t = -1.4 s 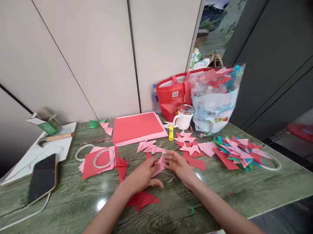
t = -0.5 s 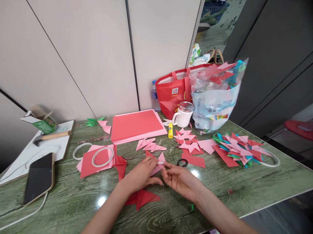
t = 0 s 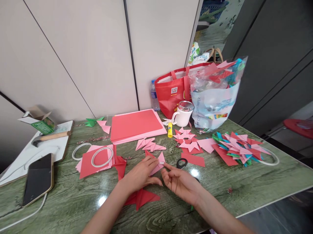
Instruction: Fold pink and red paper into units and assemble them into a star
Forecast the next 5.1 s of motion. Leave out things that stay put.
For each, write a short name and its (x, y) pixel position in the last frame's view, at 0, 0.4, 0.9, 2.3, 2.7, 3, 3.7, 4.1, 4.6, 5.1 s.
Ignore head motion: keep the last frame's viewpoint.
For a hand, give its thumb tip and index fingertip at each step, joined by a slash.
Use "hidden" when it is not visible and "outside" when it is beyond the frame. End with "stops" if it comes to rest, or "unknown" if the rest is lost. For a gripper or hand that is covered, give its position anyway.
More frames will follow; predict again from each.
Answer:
pink folded paper unit: (159, 163) (159, 162) (161, 162) (150, 174) stops
pink folded paper unit: (155, 147) (155, 147) (155, 147) (155, 147) (155, 147) (149, 149) (137, 154) (141, 156) (136, 157) (139, 156)
left hand: (164, 188)/(163, 165) (163, 190)/(163, 165) (164, 191)/(162, 168) (164, 195)/(162, 167) (155, 165)/(152, 157) (132, 153)/(137, 156) (127, 158)/(138, 148) (137, 162)/(142, 155) (141, 161)/(142, 151) (145, 165)/(142, 152)
right hand: (167, 176)/(165, 162) (168, 177)/(165, 162) (165, 178)/(163, 163) (172, 159)/(168, 159) (160, 147)/(160, 144) (154, 143)/(156, 148) (145, 159)/(139, 155) (150, 157)/(146, 158) (146, 162)/(143, 161) (152, 150)/(153, 155)

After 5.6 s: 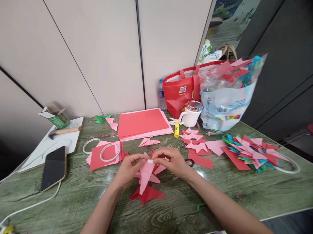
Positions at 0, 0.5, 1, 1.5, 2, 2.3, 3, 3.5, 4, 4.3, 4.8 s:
pink folded paper unit: (146, 173) (143, 180) (143, 180) (145, 181) (146, 180) (146, 179) (147, 171) (140, 160) (137, 156) (140, 152) (140, 152)
white tape roll: (110, 151) (110, 151) (110, 151) (110, 151) (110, 151) (110, 151) (110, 151) (110, 151) (110, 151) (110, 149) (109, 141)
black-handled scissors: (190, 164) (190, 164) (190, 164) (190, 164) (190, 164) (190, 164) (190, 164) (190, 164) (184, 179) (184, 176) (188, 176)
left hand: (149, 160)/(151, 159) (152, 164)/(154, 167) (152, 165)/(154, 167) (153, 171)/(154, 164) (150, 166)/(154, 161) (150, 167)/(153, 162) (152, 165)/(150, 158) (142, 155)/(140, 149) (136, 150)/(135, 142) (118, 148)/(117, 140) (115, 148)/(116, 147)
right hand: (152, 160)/(153, 162) (150, 170)/(149, 173) (151, 173)/(149, 175) (152, 173)/(151, 175) (152, 172)/(151, 173) (152, 172)/(150, 173) (155, 160)/(152, 163) (163, 148)/(161, 149) (196, 177)/(181, 173) (203, 179)/(182, 174) (193, 175)/(183, 172)

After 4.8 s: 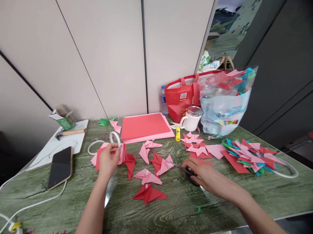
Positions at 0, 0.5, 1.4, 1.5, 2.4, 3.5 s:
white tape roll: (115, 141) (141, 145) (142, 143) (142, 143) (152, 152) (116, 156)
black-handled scissors: (189, 174) (160, 158) (160, 164) (160, 166) (160, 169) (161, 168)
left hand: (121, 148)/(121, 148) (133, 148)/(136, 152) (140, 149)/(140, 155) (141, 150)/(140, 156) (150, 162)/(144, 166) (149, 159)/(151, 163)
right hand: (194, 176)/(184, 173) (165, 160)/(156, 156) (171, 171)/(153, 170) (170, 172)/(153, 172) (168, 179)/(154, 181) (154, 182)/(153, 170)

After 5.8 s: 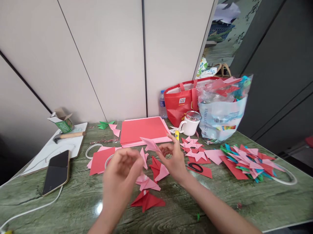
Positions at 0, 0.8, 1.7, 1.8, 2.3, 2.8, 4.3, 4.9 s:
pink folded paper unit: (151, 144) (150, 155) (155, 166) (155, 166) (156, 166) (156, 165) (162, 153) (160, 151)
right hand: (158, 151)/(166, 135) (155, 159)/(160, 147) (155, 161)/(155, 165) (155, 160)/(155, 164) (155, 161)/(155, 164) (154, 163)/(153, 163) (164, 150)/(163, 148) (163, 153)/(162, 146)

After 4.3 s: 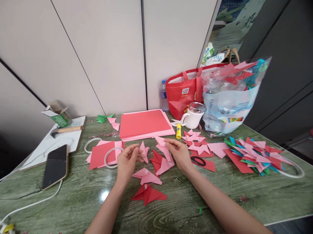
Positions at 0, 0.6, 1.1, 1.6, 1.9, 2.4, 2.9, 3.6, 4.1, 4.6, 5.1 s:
pink folded paper unit: (165, 166) (165, 166) (165, 166) (164, 166) (162, 166) (165, 167) (164, 166) (158, 166) (159, 165) stops
red folded paper unit: (156, 161) (156, 161) (156, 161) (156, 161) (154, 163) (155, 167) (153, 161) (149, 162) (149, 161) (148, 161) (146, 160)
left hand: (140, 147)/(140, 145) (132, 146)/(132, 143) (140, 148)/(139, 149) (152, 161)/(153, 162) (154, 165)/(155, 165) (153, 159)/(151, 165) (155, 158)/(151, 152) (152, 158)/(151, 154) (152, 155)/(150, 153) (154, 157)/(151, 153) (156, 160)/(152, 158)
right hand: (165, 144)/(164, 142) (164, 147)/(162, 140) (164, 151)/(164, 145) (166, 168)/(165, 153) (164, 161)/(167, 150) (165, 162)/(168, 154) (168, 159)/(167, 152) (159, 159)/(168, 160) (162, 158)/(165, 156) (161, 158)/(163, 158) (161, 159)/(162, 158)

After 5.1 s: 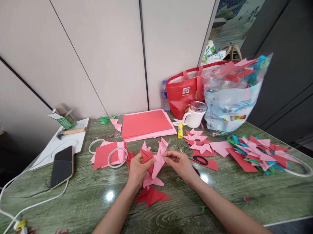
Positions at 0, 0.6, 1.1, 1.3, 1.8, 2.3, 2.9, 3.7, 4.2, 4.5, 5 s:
pink folded paper unit: (158, 162) (163, 167) (162, 167) (162, 166) (164, 168) (164, 166) (166, 173) (172, 164) (173, 170) (173, 173) hidden
red folded paper unit: (148, 159) (152, 163) (151, 162) (151, 162) (154, 161) (155, 156) (160, 159) (166, 155) (165, 160) (164, 163) hidden
pink folded paper unit: (152, 181) (152, 181) (152, 181) (152, 181) (152, 181) (152, 181) (152, 181) (149, 176) (156, 168) (157, 163) (153, 162)
left hand: (157, 159)/(154, 158) (162, 165)/(157, 161) (160, 163)/(155, 161) (161, 163)/(155, 162) (162, 162)/(159, 163) (161, 162)/(159, 161) (163, 165)/(160, 163) (139, 177)/(142, 174) (153, 165)/(151, 168) (157, 158)/(154, 159) (154, 156)/(151, 155)
right hand: (163, 159)/(164, 158) (161, 164)/(162, 163) (161, 166)/(162, 164) (162, 165)/(167, 166) (161, 167)/(161, 162) (166, 158)/(166, 148) (162, 168)/(168, 163) (169, 156)/(167, 152) (168, 162)/(165, 158) (167, 165)/(165, 161) unknown

